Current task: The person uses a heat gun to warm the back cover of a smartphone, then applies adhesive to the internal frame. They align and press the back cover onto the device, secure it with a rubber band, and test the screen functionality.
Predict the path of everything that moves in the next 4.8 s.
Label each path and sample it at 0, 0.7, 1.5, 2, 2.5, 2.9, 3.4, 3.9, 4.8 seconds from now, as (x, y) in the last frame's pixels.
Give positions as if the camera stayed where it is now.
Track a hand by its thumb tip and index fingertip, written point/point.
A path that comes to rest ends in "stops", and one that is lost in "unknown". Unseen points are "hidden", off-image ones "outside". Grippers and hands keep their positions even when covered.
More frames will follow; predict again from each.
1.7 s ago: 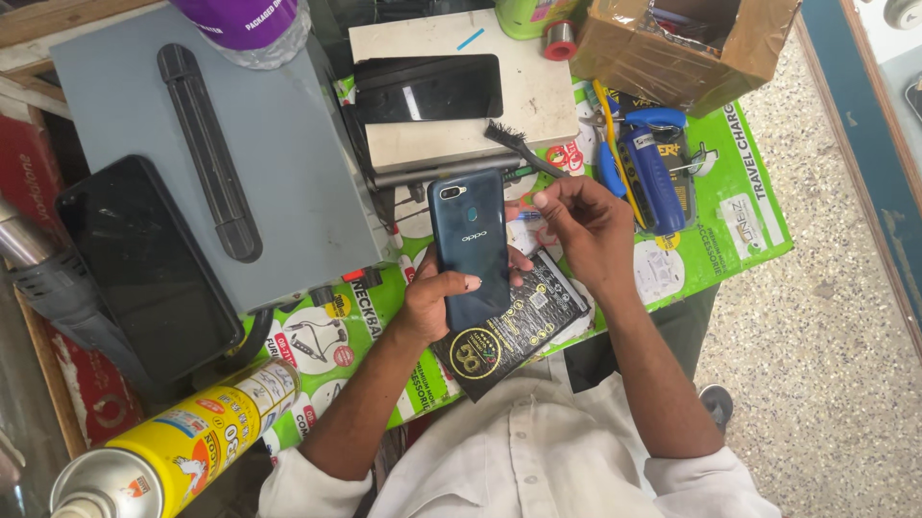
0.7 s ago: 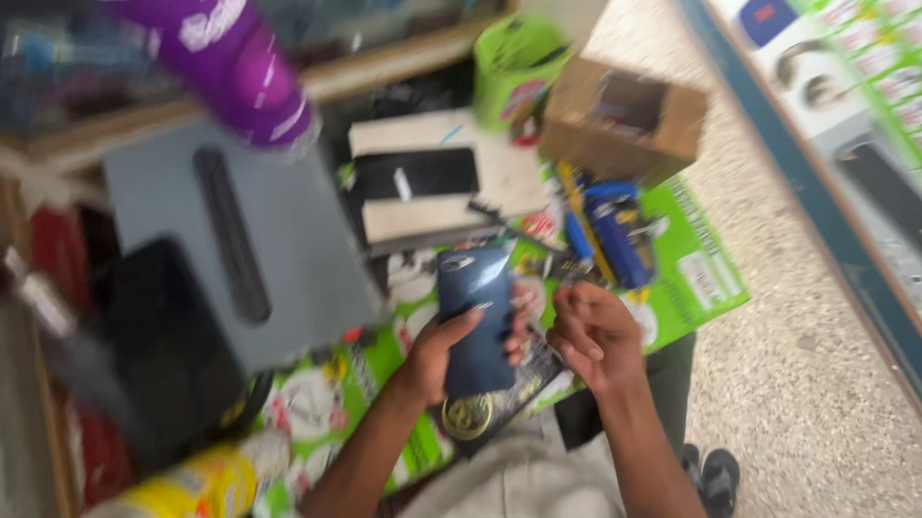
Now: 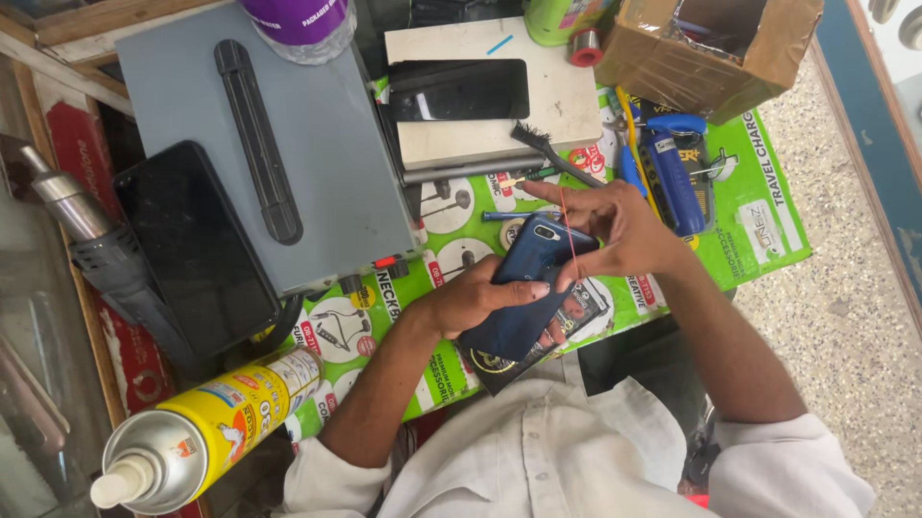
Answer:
dark blue Oppo smartphone: (524, 285) (522, 297) (521, 263) (524, 258) (531, 303) (526, 316) (542, 313) (540, 315) (512, 248)
red rubber band: (568, 233) (570, 259) (592, 227) (568, 211) (565, 269) (570, 284) (582, 280) (585, 276) hidden
left hand: (542, 290)/(569, 278) (545, 301)/(562, 289) (515, 261)/(564, 246) (514, 255)/(561, 235) (545, 282)/(563, 318) (545, 290)/(548, 340) (526, 261)/(569, 325) (523, 252)/(566, 328) (473, 203)/(550, 227)
right hand: (561, 277)/(540, 187) (574, 305)/(528, 236) (719, 240)/(669, 272) (684, 188)/(608, 145) (575, 305)/(550, 272) (573, 313)/(579, 283) (562, 193)/(562, 248) (516, 217)/(564, 256) (597, 204)/(605, 194)

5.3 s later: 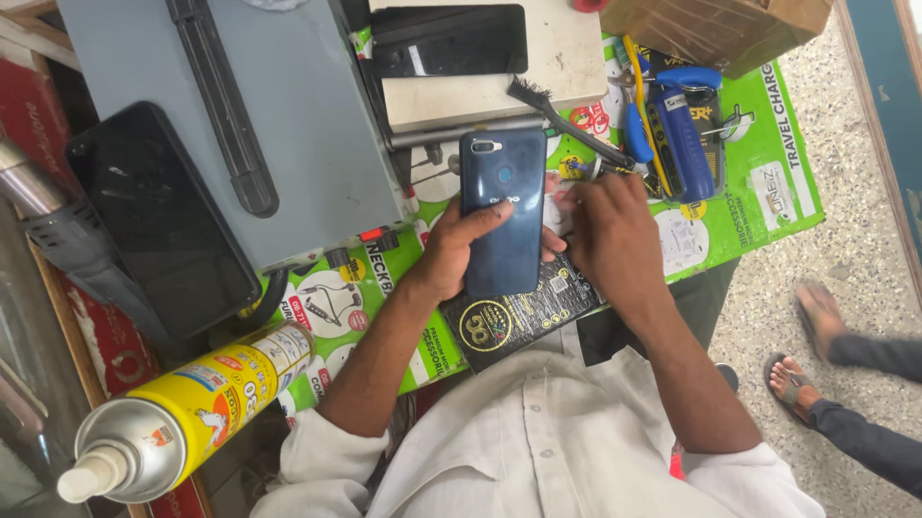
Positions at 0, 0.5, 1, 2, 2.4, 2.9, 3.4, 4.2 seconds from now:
dark blue Oppo smartphone: (503, 213) (502, 225) (501, 245) (516, 277) (519, 272) (516, 239) (524, 244) (521, 292)
red rubber band: (568, 205) (563, 211) (567, 215) (575, 224) (558, 238) (593, 194) (575, 194) (569, 255)
left hand: (507, 207)/(542, 185) (500, 228)/(551, 195) (487, 251)/(554, 230) (527, 289)/(562, 281) (528, 288)/(566, 274) (514, 256)/(568, 226) (526, 266)/(568, 221) (532, 307)/(547, 309)
right hand: (575, 210)/(574, 198) (579, 203)/(555, 214) (625, 236)/(616, 213) (575, 272)/(531, 200) (562, 275)/(575, 249) (738, 198)/(661, 253) (671, 166)/(608, 115) (568, 274)/(578, 259)

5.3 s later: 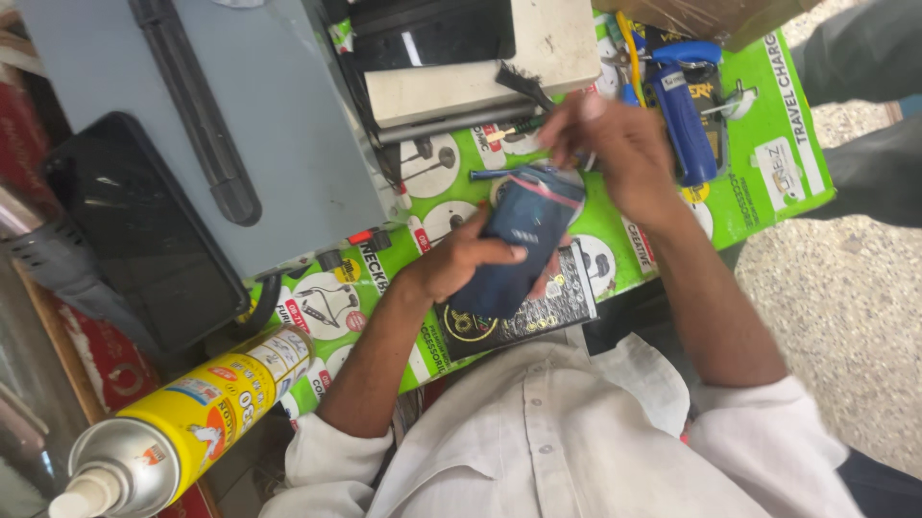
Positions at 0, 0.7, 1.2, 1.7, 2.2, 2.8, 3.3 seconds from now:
dark blue Oppo smartphone: (519, 242) (507, 247) (510, 246) (511, 243) (507, 224) (440, 183) (445, 189)
red rubber band: (545, 191) (515, 178) (519, 174) (521, 168) (522, 162) (417, 125) (427, 129)
adhesive tube: hidden (618, 156) (618, 156) (618, 156) (618, 156) (618, 156) (610, 183)
left hand: (522, 259)/(560, 240) (488, 251)/(559, 239) (494, 249)/(570, 231) (527, 245)/(549, 239) (515, 235)/(542, 205) (460, 208)/(471, 134) (464, 217)/(475, 138)
right hand: (585, 110)/(551, 151) (562, 181)/(563, 156) (572, 172)/(574, 155) (536, 187)/(530, 157) (586, 165)/(568, 121) (592, 199)/(589, 178) (620, 208)/(636, 187)

